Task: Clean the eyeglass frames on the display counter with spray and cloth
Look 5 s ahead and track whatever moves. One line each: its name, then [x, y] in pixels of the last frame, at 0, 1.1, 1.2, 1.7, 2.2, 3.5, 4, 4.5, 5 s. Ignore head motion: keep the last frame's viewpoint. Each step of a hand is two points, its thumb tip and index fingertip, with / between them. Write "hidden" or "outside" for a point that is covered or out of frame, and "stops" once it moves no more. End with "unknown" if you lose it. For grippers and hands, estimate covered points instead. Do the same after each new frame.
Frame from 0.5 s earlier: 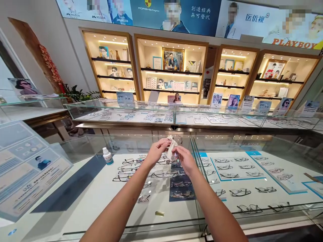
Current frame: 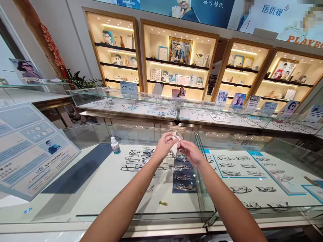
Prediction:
left hand: [179, 139]/[175, 135] [178, 138]/[177, 142] [179, 139]/[178, 142] [180, 140]/[182, 142] [184, 144]/[181, 143] [178, 140]/[179, 140] [177, 137]/[176, 141] stops
right hand: [180, 143]/[179, 148] [175, 154]/[174, 154] [175, 151]/[175, 154] [180, 143]/[180, 153] [177, 148]/[179, 156] [180, 145]/[178, 151] [178, 147]/[176, 153] stops

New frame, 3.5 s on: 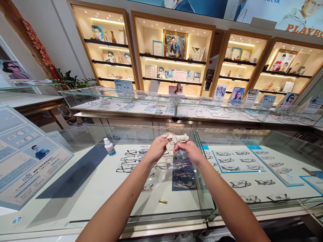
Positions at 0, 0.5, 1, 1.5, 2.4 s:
beige cleaning cloth: [174, 141] [174, 142] [172, 142] [173, 142] [181, 148]
thin-framed eyeglasses: [176, 150] [175, 150] [173, 150] [173, 151] [182, 140]
left hand: [174, 138]/[175, 138] [172, 135]/[172, 140] [172, 135]/[173, 139] [172, 135]/[173, 138] [183, 145]/[183, 149]
right hand: [177, 144]/[175, 150] [174, 145]/[172, 152] [174, 145]/[172, 152] [173, 146]/[171, 153] [185, 136]/[182, 139]

